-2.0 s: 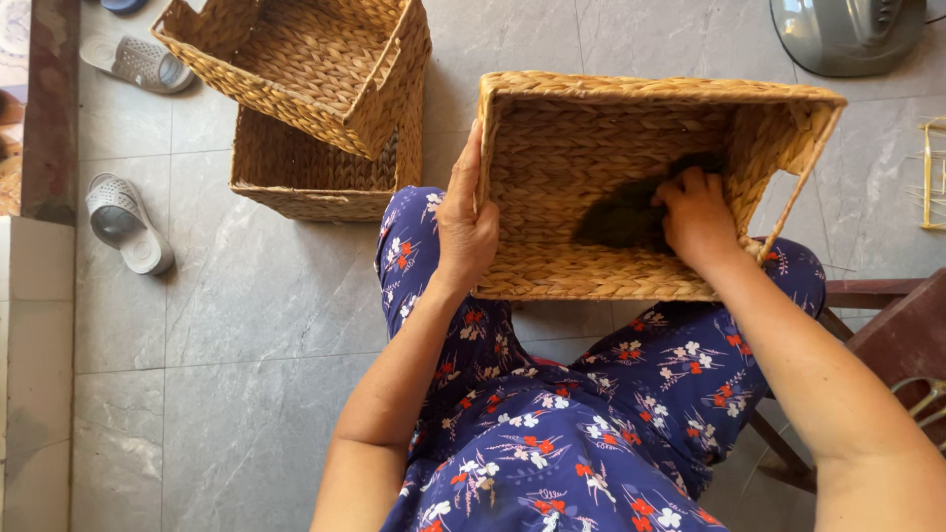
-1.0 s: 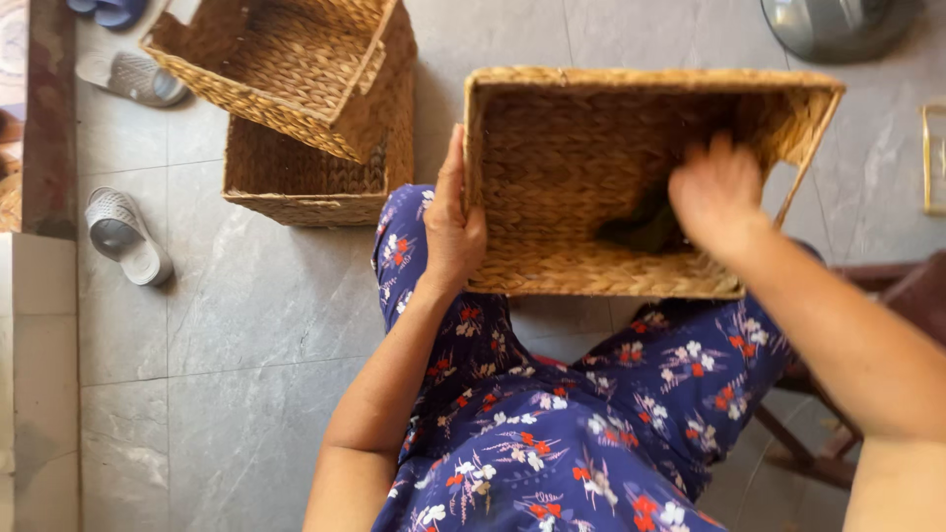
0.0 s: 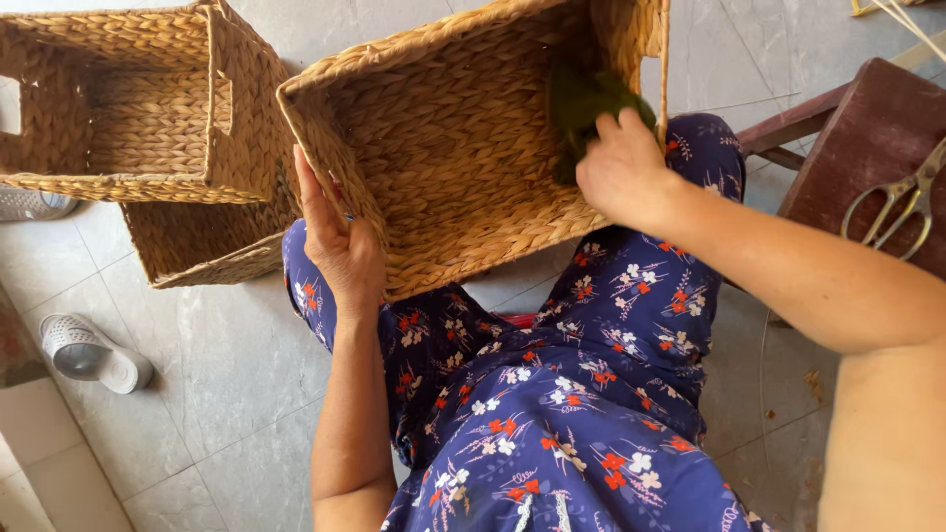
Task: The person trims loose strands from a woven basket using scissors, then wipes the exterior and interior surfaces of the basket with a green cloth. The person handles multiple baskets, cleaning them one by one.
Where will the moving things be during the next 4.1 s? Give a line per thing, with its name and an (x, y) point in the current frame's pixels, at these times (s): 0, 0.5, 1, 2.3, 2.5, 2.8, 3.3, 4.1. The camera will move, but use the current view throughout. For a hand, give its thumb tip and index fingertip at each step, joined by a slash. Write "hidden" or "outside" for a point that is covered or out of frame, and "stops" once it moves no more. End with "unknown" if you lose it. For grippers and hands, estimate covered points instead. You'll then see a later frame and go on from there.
rectangular woven basket: (476, 145) (419, 150) (498, 162) (483, 193) (493, 195) (515, 164) (495, 164) (492, 165)
dark green cloth: (588, 115) (527, 241) (503, 228) (482, 230) (488, 234) (488, 223) (395, 257) (412, 249)
left hand: (359, 225)/(298, 147) (275, 74)/outside outside (364, 175)/(457, 105) (387, 163)/(496, 97) (356, 174)/(320, 92) (324, 223)/(242, 163) (327, 222)/(252, 183)
right hand: (601, 180)/(614, 178) (548, 208)/(524, 218) (511, 238)/(494, 222) (507, 196)/(495, 172) (510, 230)/(511, 213) (510, 243)/(507, 213) (414, 261)/(401, 241) (447, 256)/(435, 241)

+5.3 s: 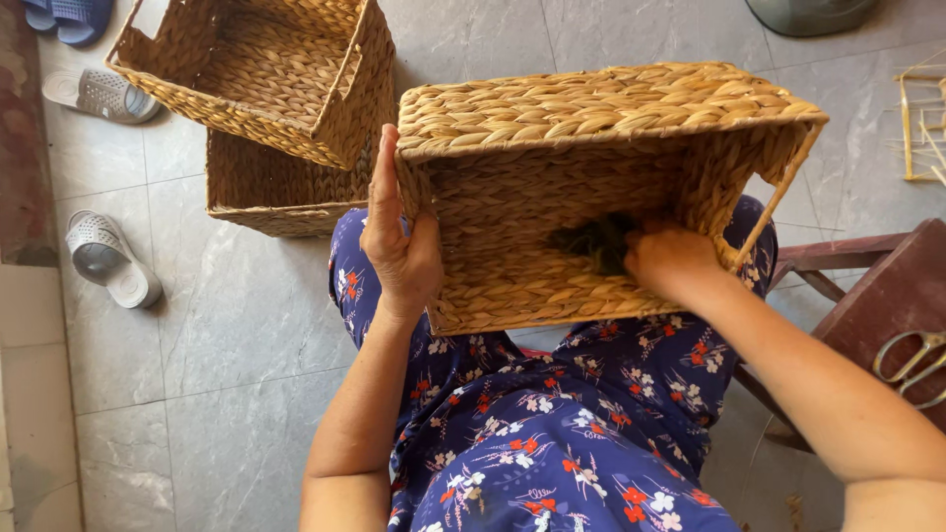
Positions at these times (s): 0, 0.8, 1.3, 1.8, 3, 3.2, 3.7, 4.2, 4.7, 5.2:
rectangular woven basket: (594, 192) (596, 192) (593, 191) (600, 194) (587, 190) (593, 190) (589, 189) (597, 192) (582, 189) (586, 157)
dark green cloth: (599, 241) (615, 253) (464, 259) (533, 245) (491, 252) (598, 242) (451, 253) (572, 244) (517, 261) (578, 250)
left hand: (419, 209)/(384, 138) (422, 207)/(387, 135) (422, 193)/(383, 128) (427, 194)/(395, 124) (419, 194)/(378, 123) (423, 192)/(389, 121) (418, 192)/(375, 122) (421, 202)/(390, 116) (420, 235)/(385, 175) (407, 156)/(423, 65)
right hand: (619, 257)/(620, 249) (634, 273)/(636, 260) (492, 269)/(482, 256) (555, 265)/(551, 256) (528, 269)/(516, 247) (618, 256)/(623, 251) (469, 280)/(456, 261) (588, 262)/(591, 252) (561, 279)/(543, 263) (610, 263)/(597, 238)

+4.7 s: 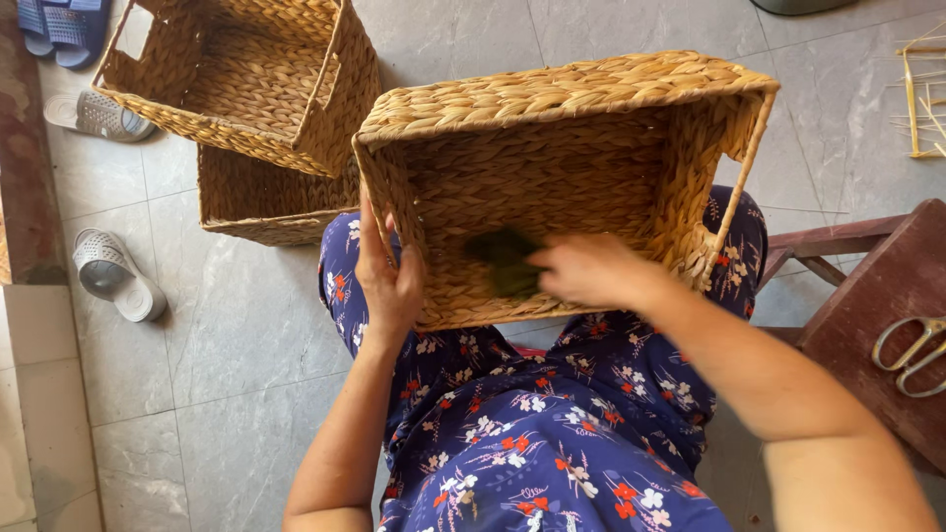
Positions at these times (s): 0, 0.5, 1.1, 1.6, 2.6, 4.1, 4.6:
rectangular woven basket: (562, 188) (561, 156) (524, 151) (507, 155) (532, 167) stops
dark green cloth: (506, 262) (564, 248) (535, 249) (532, 257) (486, 274) (560, 247) (494, 263)
left hand: (403, 241)/(363, 183) (378, 165)/(383, 75) (461, 64)/(548, 16) (414, 158)/(362, 78) (443, 249)/(406, 182) (448, 244)/(413, 172) (448, 242)/(414, 172)
right hand: (550, 277)/(533, 262) (597, 260)/(584, 234) (563, 264)/(558, 239) (558, 267)/(553, 249) (508, 284)/(500, 264) (578, 266)/(585, 268) (514, 287)/(515, 278)

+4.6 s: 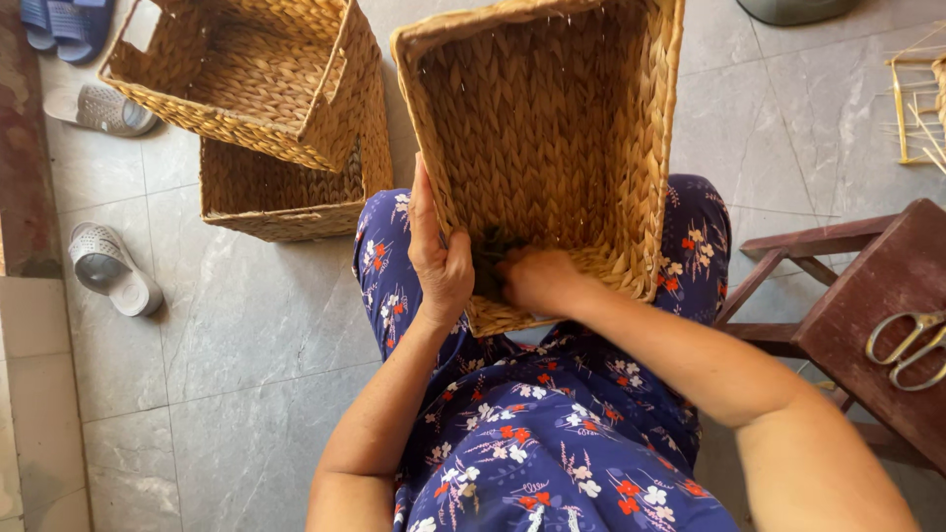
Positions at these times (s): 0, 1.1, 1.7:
right hand: (513, 283)/(515, 275) (516, 306)/(522, 297) (514, 297)/(511, 280)

